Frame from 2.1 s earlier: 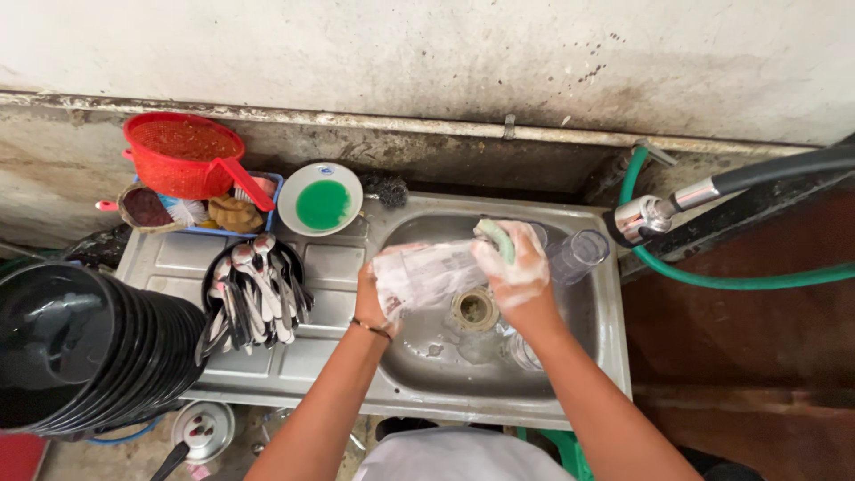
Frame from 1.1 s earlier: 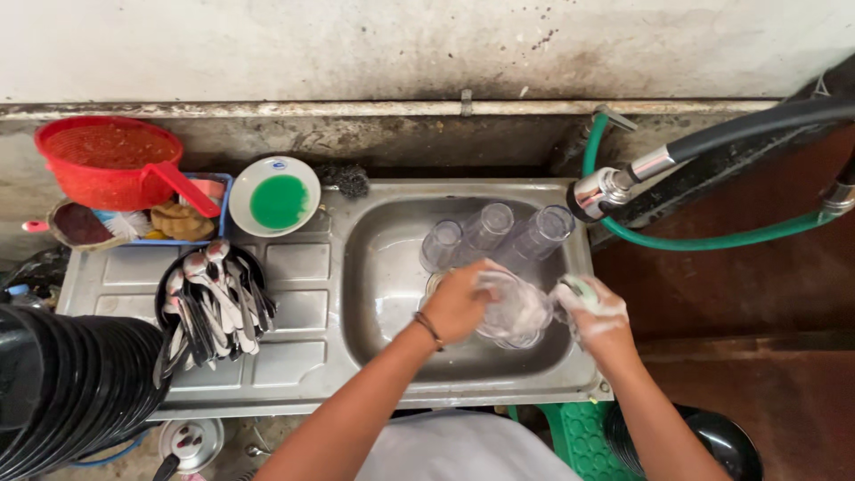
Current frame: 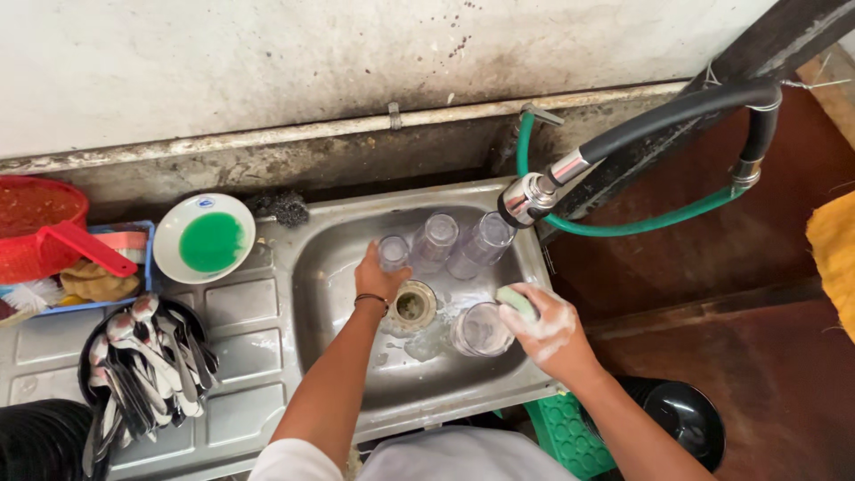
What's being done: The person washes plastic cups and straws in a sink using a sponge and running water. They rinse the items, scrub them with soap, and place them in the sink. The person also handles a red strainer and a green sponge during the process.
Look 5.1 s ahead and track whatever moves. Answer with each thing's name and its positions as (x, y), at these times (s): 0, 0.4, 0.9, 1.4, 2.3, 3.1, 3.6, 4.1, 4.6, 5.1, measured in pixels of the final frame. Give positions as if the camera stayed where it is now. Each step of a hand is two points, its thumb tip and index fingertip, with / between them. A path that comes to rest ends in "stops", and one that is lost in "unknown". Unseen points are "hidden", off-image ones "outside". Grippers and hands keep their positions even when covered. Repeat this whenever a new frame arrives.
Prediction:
green soapy sponge: (516, 302) (475, 298) (428, 310) (411, 331) (392, 353) (421, 270) (412, 297) (387, 308) (371, 294) (402, 273)
clear plastic cup: (393, 254) (345, 253) (367, 277) (369, 306) (356, 329) (356, 303) (352, 296) (363, 283) (373, 304) (399, 286)
left hand: (411, 271)/(378, 242) (373, 256)/(334, 236) (391, 279)/(360, 258) (387, 305)/(364, 288) (358, 296)/(356, 295) (329, 282)/(349, 278) (290, 260)/(303, 257) (331, 233)/(338, 234) (330, 242)/(338, 218) (386, 241)/(384, 221)
right hand: (505, 311)/(510, 294) (463, 308)/(469, 288) (425, 287)/(412, 288) (410, 304)/(393, 307) (380, 308)/(373, 324) (415, 296)/(423, 259) (412, 315)/(407, 302) (413, 347)/(376, 317) (375, 305)/(353, 263) (396, 283)/(378, 249)

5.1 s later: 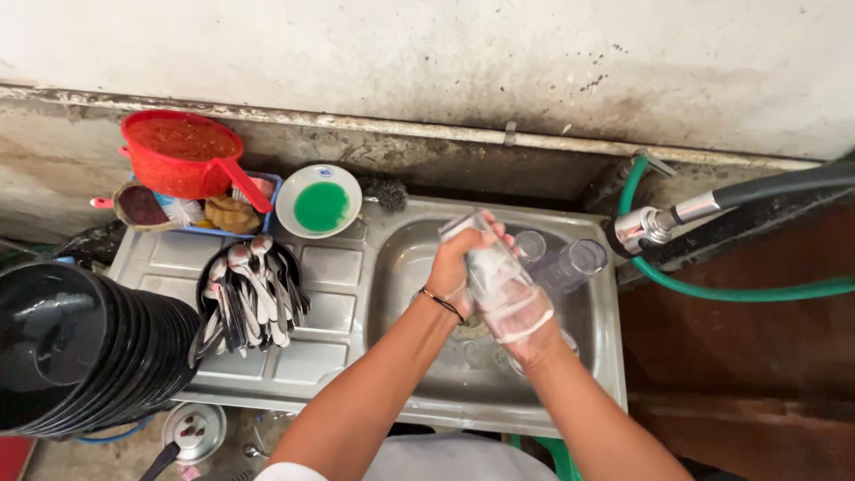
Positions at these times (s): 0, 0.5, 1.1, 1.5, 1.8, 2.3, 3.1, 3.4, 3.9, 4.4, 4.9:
green soapy sponge: (492, 267) (478, 262) (463, 251) (486, 297) (479, 287) (499, 262) (490, 229) (513, 239) (614, 314) (612, 325) (549, 310)
clear plastic cup: (497, 274) (480, 268) (452, 298) (453, 302) (457, 314) (470, 229) (432, 279) (449, 290) (551, 319) (557, 341) (557, 341)
left hand: (487, 234)/(486, 217) (481, 235)/(485, 241) (445, 222)/(473, 244) (441, 285)/(455, 271) (433, 259)/(446, 258) (453, 259)/(469, 223) (421, 277)/(430, 257) (425, 297)/(433, 271) (507, 319)/(534, 301) (492, 325)/(487, 303) (435, 310)/(417, 278)
right hand: (486, 274)/(473, 241) (474, 290)/(464, 263) (478, 308)/(473, 266) (467, 290)/(476, 275) (489, 266)/(461, 273) (488, 249)/(494, 212) (457, 262)/(490, 232) (476, 241)/(497, 243) (581, 312)/(590, 296) (584, 324)/(601, 308) (536, 312)/(548, 284)

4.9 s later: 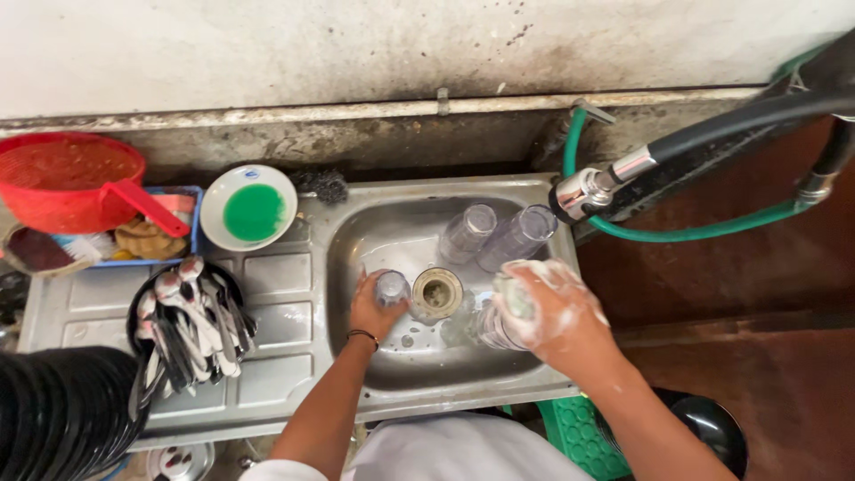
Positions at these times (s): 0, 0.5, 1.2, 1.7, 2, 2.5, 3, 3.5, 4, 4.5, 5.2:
green soapy sponge: (514, 297) (454, 272) (410, 265) (397, 268) (394, 239) (411, 238) (436, 241) (397, 284) (368, 252) (433, 228) (493, 212)
clear plastic cup: (390, 289) (404, 264) (408, 281) (394, 284) (401, 277) (413, 275) (364, 265) (390, 292) (382, 309) (361, 235) (401, 283)
left hand: (408, 301)/(385, 270) (383, 236)/(397, 243) (403, 231)/(404, 230) (375, 256)/(393, 235) (407, 241)/(418, 244) (423, 262)/(439, 247) (351, 215)/(375, 225) (396, 278)/(401, 270) (359, 269)/(355, 259) (359, 238)/(352, 208) (401, 284)/(396, 245)
right hand: (501, 300)/(509, 269) (455, 300)/(461, 265) (407, 287)/(395, 258) (416, 252)/(402, 236) (433, 288)/(429, 267) (428, 243)/(402, 233) (416, 265)/(404, 248) (396, 306)/(404, 281) (379, 245)/(367, 252) (402, 230)/(427, 189) (463, 217)/(467, 196)

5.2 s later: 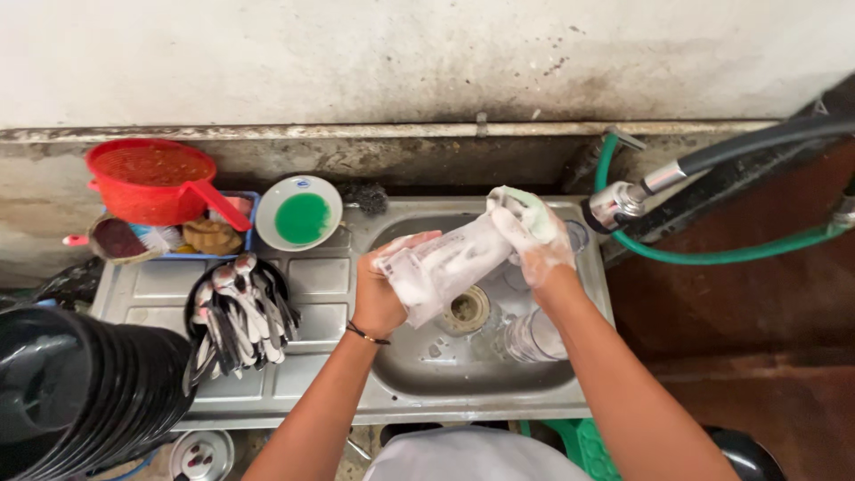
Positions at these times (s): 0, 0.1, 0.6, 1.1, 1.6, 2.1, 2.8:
green soapy sponge: (524, 214) (537, 219) (591, 267) (603, 277) (589, 274) (573, 278) (572, 282)
clear plastic cup: (448, 266) (466, 270) (536, 312) (561, 320) stops
left hand: (438, 277)/(435, 241) (448, 281)/(453, 245) (507, 295)/(534, 270) (537, 314)/(536, 311) (525, 259)/(493, 204) (516, 251)/(506, 216) (504, 263)/(473, 211)
right hand: (497, 217)/(499, 200) (507, 222)/(510, 205) (570, 272)/(568, 260) (581, 284)/(581, 268) (573, 286)/(592, 262) (557, 291)/(570, 269) (560, 298)/(571, 275)

